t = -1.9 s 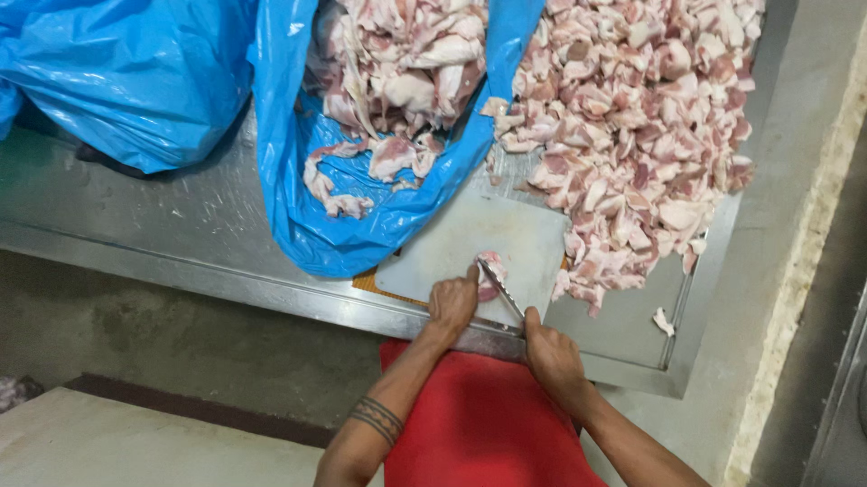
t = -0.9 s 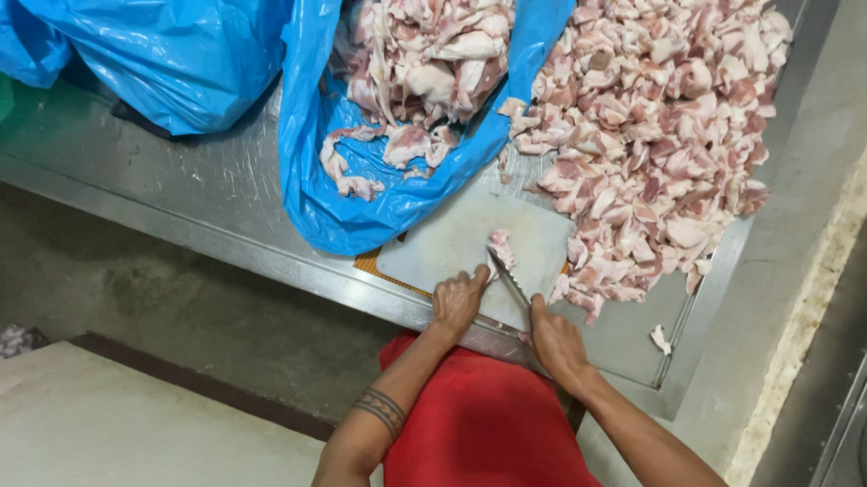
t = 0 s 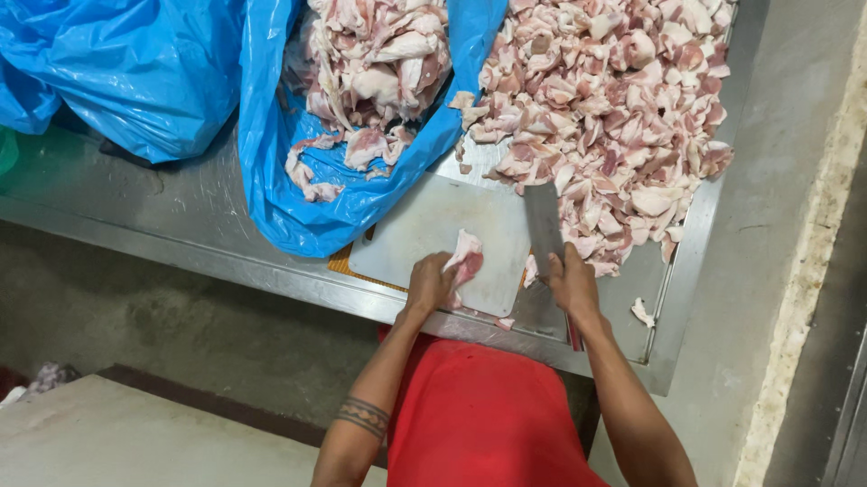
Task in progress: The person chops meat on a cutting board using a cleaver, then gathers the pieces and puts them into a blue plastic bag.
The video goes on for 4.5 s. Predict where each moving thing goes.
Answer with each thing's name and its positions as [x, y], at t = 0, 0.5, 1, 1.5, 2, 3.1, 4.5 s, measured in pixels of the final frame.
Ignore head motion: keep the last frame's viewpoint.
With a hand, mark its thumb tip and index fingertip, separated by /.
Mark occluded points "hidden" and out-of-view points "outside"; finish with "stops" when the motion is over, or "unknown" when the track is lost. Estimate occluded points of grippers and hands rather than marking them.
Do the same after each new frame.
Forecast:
steel meat cleaver: [545, 230] [451, 277] [468, 243] [454, 246] [435, 276] [408, 240] [503, 240]
pink and white meat piece: [465, 261] [445, 257] [442, 262] [455, 243] [434, 254] [408, 285] hidden
flat fatty meat piece: [366, 147] [366, 147] [366, 147] [366, 147] [366, 147] [366, 147] [463, 250]
left hand: [456, 269]/[454, 255] [428, 275]/[427, 275] [438, 264]/[424, 271] [427, 262]/[427, 266] [413, 276]/[406, 276] [403, 287]/[398, 289] [451, 265]/[437, 258]
right hand: [551, 253]/[560, 252] [476, 319]/[478, 301] [481, 262]/[493, 248] [467, 289]/[476, 277] [456, 313]/[465, 314] [429, 268]/[439, 257] [510, 277]/[521, 279]

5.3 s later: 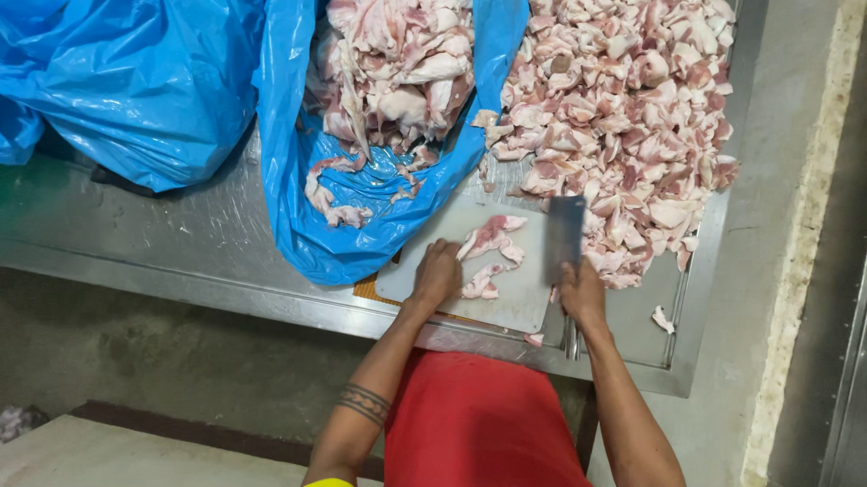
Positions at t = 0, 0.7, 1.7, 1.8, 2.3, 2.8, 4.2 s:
steel meat cleaver: [565, 239] [467, 201] [486, 236] [468, 210] [563, 234] [479, 289] [546, 230]
flat fatty meat piece: [490, 238] [489, 227] [482, 235] [479, 230] [511, 173] hidden hidden
left hand: [456, 261]/[459, 249] [469, 252]/[470, 246] [473, 238]/[468, 237] [470, 237]/[467, 239] [501, 213]/[493, 184] [470, 296]/[457, 291] [431, 184]/[434, 172]
right hand: [564, 260]/[570, 255] [484, 240]/[490, 231] [503, 267]/[512, 262] [484, 243]/[492, 237] [566, 259]/[571, 263] [499, 318]/[507, 315] [547, 259]/[558, 255]

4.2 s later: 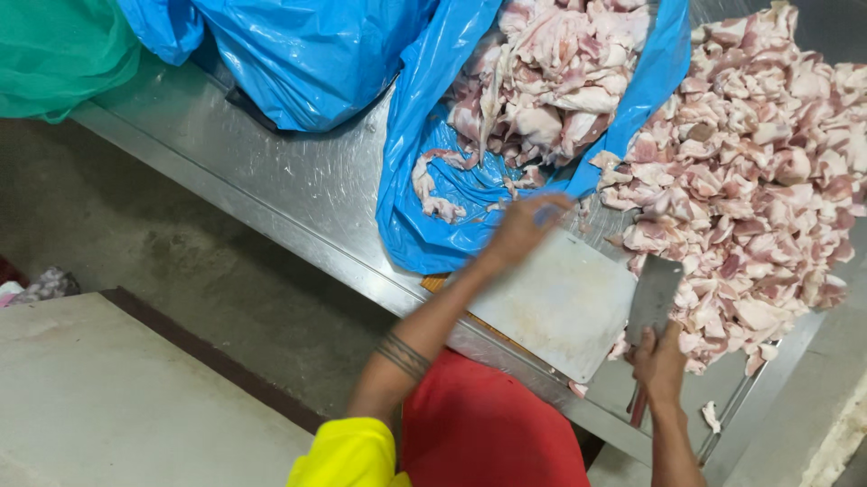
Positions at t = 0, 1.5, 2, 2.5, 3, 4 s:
steel meat cleaver: [654, 300] [589, 287] [569, 324] [672, 285] [625, 297] [599, 276]
long curled meat strip: [425, 189] [567, 314] [552, 315] [577, 273] hidden hidden
ragged pink meat scrap: hidden hidden hidden hidden [485, 100] [474, 199]
left hand: [564, 216]/[571, 205] [558, 322]/[570, 312] [547, 322]/[537, 314] [579, 291]/[585, 280] [494, 115]/[463, 77] [484, 219]/[472, 187]
right hand: [644, 330]/[657, 329] [590, 332]/[600, 327] [582, 362]/[590, 357] [668, 311]/[678, 312] [618, 325]/[622, 326] [620, 299]/[629, 297]

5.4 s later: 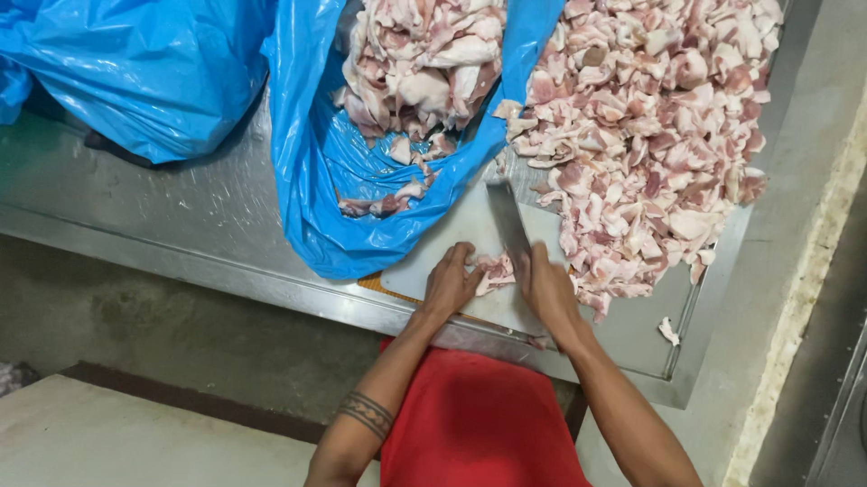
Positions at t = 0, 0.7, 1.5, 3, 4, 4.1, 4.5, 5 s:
steel meat cleaver: [509, 223] [498, 240] [570, 219] [567, 235] [520, 273] [511, 290] [490, 237] [523, 267]
ragged pink meat scrap: [494, 271] [487, 269] [499, 247] hidden hidden hidden hidden hidden
thin reddish meat strip: [375, 206] [375, 206] [375, 206] [339, 189] [494, 273] [494, 274] [481, 274] hidden
left hand: [486, 266]/[472, 244] [478, 278]/[462, 268] [492, 279]/[490, 251] [380, 210]/[352, 185] [497, 280]/[487, 271] [490, 278]/[486, 272] [483, 275]/[476, 272] [399, 193]/[389, 176]
right hand: [523, 258]/[534, 254] [520, 278]/[527, 264] [564, 250]/[573, 246] [564, 263]/[576, 270] [537, 310]/[546, 304] [525, 327]/[533, 326] [509, 264]/[520, 253] [537, 299]/[544, 292]

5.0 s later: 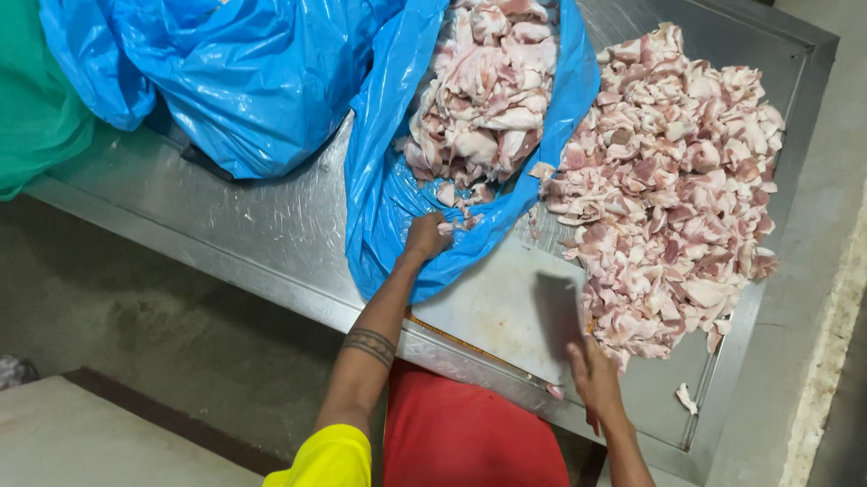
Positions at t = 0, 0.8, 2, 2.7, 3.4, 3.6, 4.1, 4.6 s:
thick fatty meat strip: hidden hidden hidden hidden hidden hidden [530, 104] [558, 110]
handful of meat chunks: hidden hidden hidden hidden [541, 17] [541, 7] [423, 188] [414, 200]
left hand: [450, 236]/[443, 221] [494, 198]/[498, 181] [575, 188]/[577, 160] [531, 32]/outside [554, 43]/[542, 38] [554, 52]/[544, 35] [424, 228]/[427, 206] [579, 122]/[582, 105]
right hand: [573, 347]/[578, 342] [560, 344]/[575, 334] [571, 339]/[584, 336] [557, 338]/[570, 333] [556, 337]/[562, 335] [559, 334]/[568, 334] [561, 326]/[573, 323] [569, 332]/[571, 324]

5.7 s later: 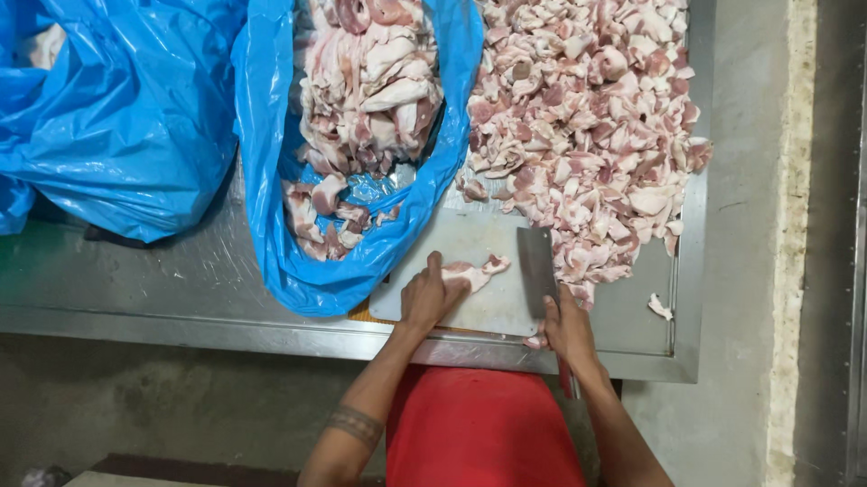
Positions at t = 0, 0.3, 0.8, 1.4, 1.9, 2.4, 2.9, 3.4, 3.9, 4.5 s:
steel meat cleaver: [536, 271] [489, 293] [472, 287] [454, 279] [524, 248] [457, 248] [455, 266] [524, 220] [534, 224] [500, 270]
thick fatty meat strip: [471, 273] [472, 282] [463, 283] [455, 290] [474, 277] [469, 284] [468, 280] [450, 192] hidden hidden
handful of meat chunks: [322, 214] [322, 214] [322, 214] [322, 214] [322, 214] [322, 214] [322, 214] [322, 214] [355, 191] [432, 243]
left hand: [463, 285]/[437, 261] [461, 283]/[449, 283] [453, 287]/[449, 277] [444, 293]/[439, 292] [459, 285]/[452, 272] [460, 281]/[458, 279] [458, 285]/[456, 281] [452, 212]/[438, 184] [375, 199]/[360, 178] [479, 282]/[467, 271]
right hand: [546, 301]/[548, 291] [504, 325]/[511, 316] [489, 316]/[496, 311] [471, 309]/[480, 306] [530, 276]/[540, 275] [475, 280]/[483, 271] [483, 299]/[488, 279] [529, 246]/[543, 244] [537, 251]/[549, 250] [520, 306]/[527, 301]

